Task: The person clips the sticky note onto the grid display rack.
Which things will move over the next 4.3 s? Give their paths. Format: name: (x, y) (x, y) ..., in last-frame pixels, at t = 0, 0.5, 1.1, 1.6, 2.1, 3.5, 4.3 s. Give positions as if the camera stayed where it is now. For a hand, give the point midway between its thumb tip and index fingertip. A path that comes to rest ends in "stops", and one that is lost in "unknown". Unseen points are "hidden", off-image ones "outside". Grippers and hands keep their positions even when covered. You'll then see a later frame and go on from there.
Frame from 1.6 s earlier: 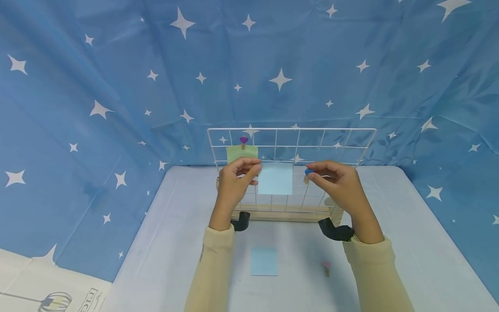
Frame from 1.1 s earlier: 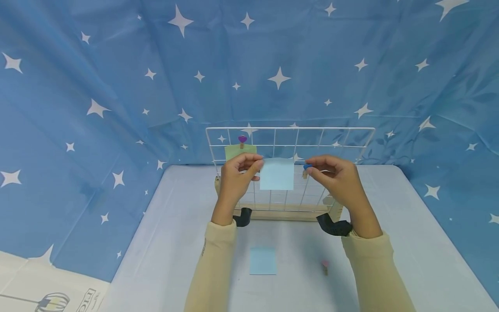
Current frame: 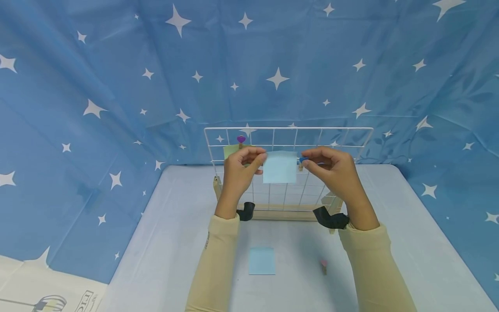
light blue sticky note: (280, 167) (280, 164) (281, 161) (283, 160) (283, 159) (281, 154) (282, 154)
blue heart clothespin: (302, 163) (301, 159) (300, 154) (296, 148) (291, 143) (283, 140) (284, 140)
left hand: (270, 153) (271, 151) (272, 147) (274, 147) (274, 146) (274, 142) (266, 149)
right hand: (308, 160) (306, 155) (306, 149) (302, 144) (297, 140) (290, 135) (311, 149)

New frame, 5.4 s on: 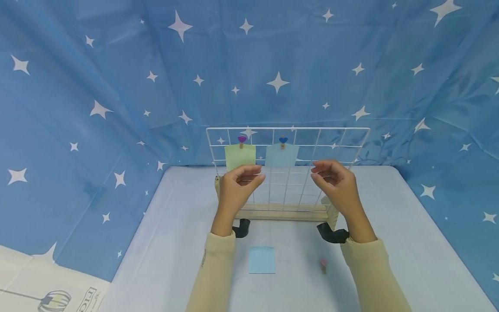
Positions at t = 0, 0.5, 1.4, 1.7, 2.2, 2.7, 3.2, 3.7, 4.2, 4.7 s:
left hand: (266, 172) (265, 183) (259, 200) (258, 205) (256, 213) (255, 222) (253, 230) (250, 237) (251, 241) (252, 245)
right hand: (318, 170) (319, 180) (323, 196) (324, 201) (327, 209) (328, 217) (327, 227) (328, 237) (326, 248) (325, 259)

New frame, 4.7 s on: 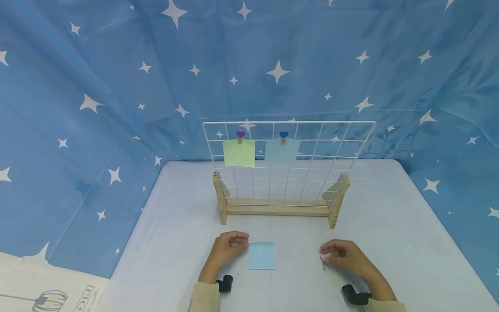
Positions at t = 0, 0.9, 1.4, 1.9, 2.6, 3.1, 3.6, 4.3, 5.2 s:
light blue sticky note: (262, 256) (262, 258) (260, 258) (263, 249) (270, 244) (277, 238) (281, 235) (288, 232) (302, 219)
pink heart clothespin: (324, 262) (325, 261) (328, 254) (332, 246) (337, 234) (339, 229) (339, 225) (339, 218) (343, 213)
left hand: (252, 242) (253, 247) (253, 246) (256, 236) (262, 232) (267, 227) (270, 223) (283, 216) (292, 205)
right hand: (326, 255) (329, 256) (333, 252) (335, 243) (340, 230) (342, 224) (341, 221) (341, 212) (346, 208)

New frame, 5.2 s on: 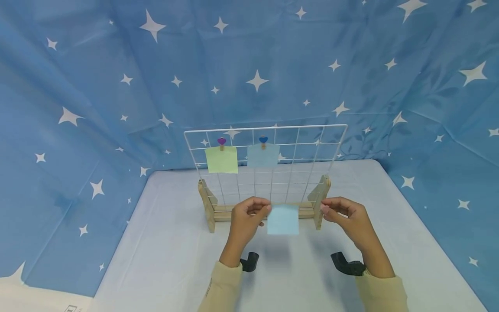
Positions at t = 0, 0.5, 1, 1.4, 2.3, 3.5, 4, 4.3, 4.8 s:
light blue sticky note: (283, 220) (288, 212) (295, 207) (298, 201) (302, 190) (299, 173) (301, 170) (302, 167) (305, 165)
pink heart clothespin: (323, 211) (323, 205) (324, 200) (326, 193) (328, 183) (328, 174) (330, 170) (328, 167) (327, 164)
left hand: (275, 207) (279, 199) (285, 193) (289, 187) (293, 176) (291, 160) (292, 156) (293, 154) (296, 151)
right hand: (327, 207) (327, 202) (329, 198) (331, 190) (333, 179) (334, 170) (336, 164) (335, 162) (333, 159)

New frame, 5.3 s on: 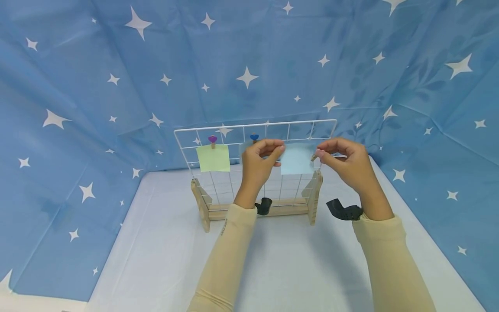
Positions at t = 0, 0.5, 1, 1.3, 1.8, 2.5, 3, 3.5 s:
pink heart clothespin: (315, 156) (314, 148) (311, 142) (310, 138) (304, 137) (299, 137) stops
left hand: (289, 145) (290, 143) (290, 141) (290, 140) (291, 140) (290, 141) (287, 143) (271, 157)
right hand: (322, 150) (321, 144) (320, 138) (319, 134) (311, 132) (304, 133) (311, 133) (316, 142)

